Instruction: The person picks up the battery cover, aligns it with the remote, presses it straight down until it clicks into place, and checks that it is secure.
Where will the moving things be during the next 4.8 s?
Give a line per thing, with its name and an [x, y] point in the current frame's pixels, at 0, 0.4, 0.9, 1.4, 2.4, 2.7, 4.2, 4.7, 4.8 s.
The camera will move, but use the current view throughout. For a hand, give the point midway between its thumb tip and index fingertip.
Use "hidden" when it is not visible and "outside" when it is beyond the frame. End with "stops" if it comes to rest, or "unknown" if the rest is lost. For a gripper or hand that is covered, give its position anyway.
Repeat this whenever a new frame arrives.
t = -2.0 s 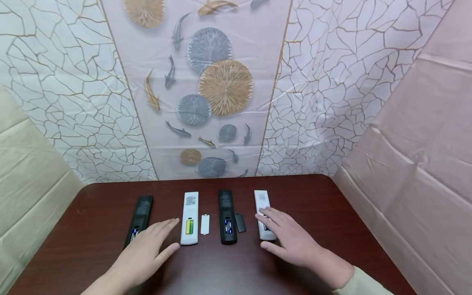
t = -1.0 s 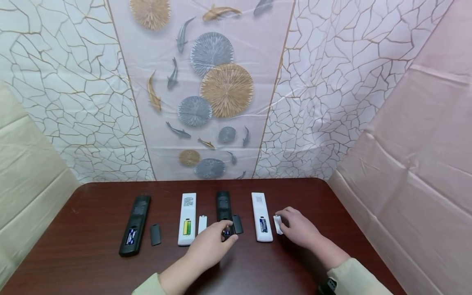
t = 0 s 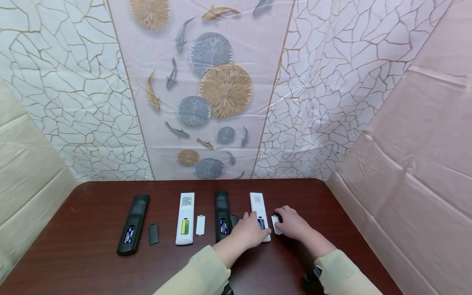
white battery cover: [276, 225] [276, 224] [276, 224] [276, 226] [275, 226] [275, 224] [265, 217] stops
left hand: [266, 219] [267, 211] [267, 210] [270, 209] [261, 207] [261, 207] [258, 198] stops
right hand: [281, 215] [280, 216] [280, 217] [279, 220] [279, 221] [279, 218] [270, 208] [268, 211] [267, 211]

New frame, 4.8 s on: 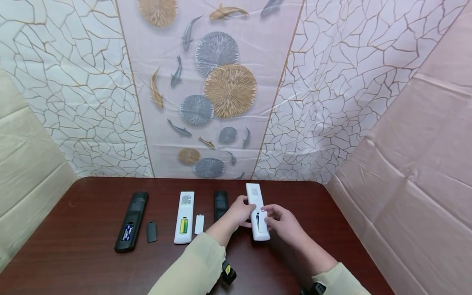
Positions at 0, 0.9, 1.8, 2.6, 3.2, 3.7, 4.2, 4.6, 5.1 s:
white battery cover: [262, 221] [260, 221] [258, 219] [253, 217] [255, 218] [254, 220] [254, 220] [256, 222] [258, 223]
right hand: [267, 213] [264, 210] [264, 205] [259, 202] [261, 204] [261, 204] [261, 205] [262, 206] [266, 210]

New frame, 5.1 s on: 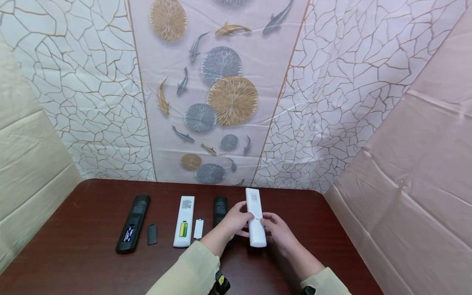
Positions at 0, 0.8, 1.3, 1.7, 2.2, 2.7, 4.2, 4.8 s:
white remote with blue batteries: [255, 217] [261, 222] [261, 223] [261, 224] [259, 226] [255, 216] stops
black remote: [220, 211] [220, 211] [220, 211] [220, 211] [220, 211] [220, 211] [222, 229] [219, 226]
black battery cover: hidden hidden hidden hidden hidden [234, 235] [233, 228] [232, 225]
left hand: [255, 207] [260, 213] [260, 215] [261, 217] [260, 217] [244, 210] [228, 213] [227, 211]
right hand: [264, 216] [278, 227] [277, 229] [276, 229] [273, 228] [252, 222] [237, 221] [236, 223]

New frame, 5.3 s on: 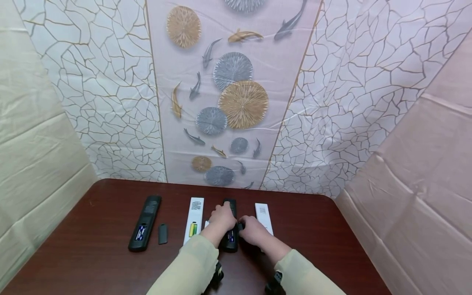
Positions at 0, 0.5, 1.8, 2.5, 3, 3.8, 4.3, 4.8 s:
right hand: [245, 225] [245, 225] [250, 221] [254, 218] [254, 213] [244, 220] stops

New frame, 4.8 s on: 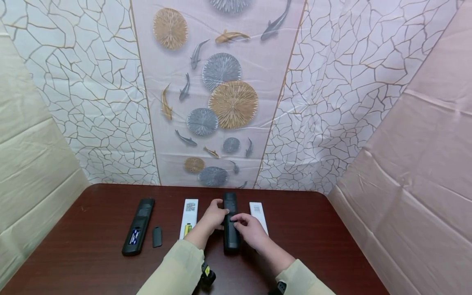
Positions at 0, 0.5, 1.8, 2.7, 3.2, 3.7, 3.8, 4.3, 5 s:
right hand: [237, 220] [238, 221] [241, 214] [240, 214] [243, 219] [251, 224] stops

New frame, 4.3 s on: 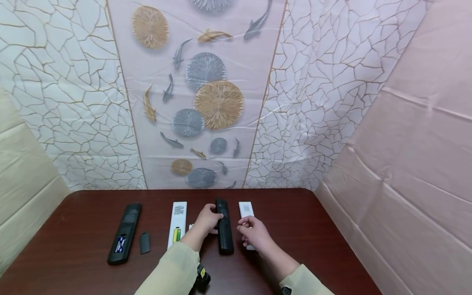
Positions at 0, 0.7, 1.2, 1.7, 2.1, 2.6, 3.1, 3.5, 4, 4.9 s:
black remote: [224, 226] [223, 229] [222, 229] [217, 219] stops
white remote with green-yellow batteries: [178, 225] [178, 225] [178, 225] [178, 225] [178, 225] [178, 225] [171, 231] [172, 230] stops
left hand: [224, 208] [223, 210] [220, 209] [210, 208] [202, 211] [192, 211] [184, 215] [183, 217] [184, 217] [181, 214]
right hand: [243, 224] [242, 225] [238, 225] [226, 224] [220, 226] [206, 229] [199, 227] [198, 227] [197, 230] [198, 224]

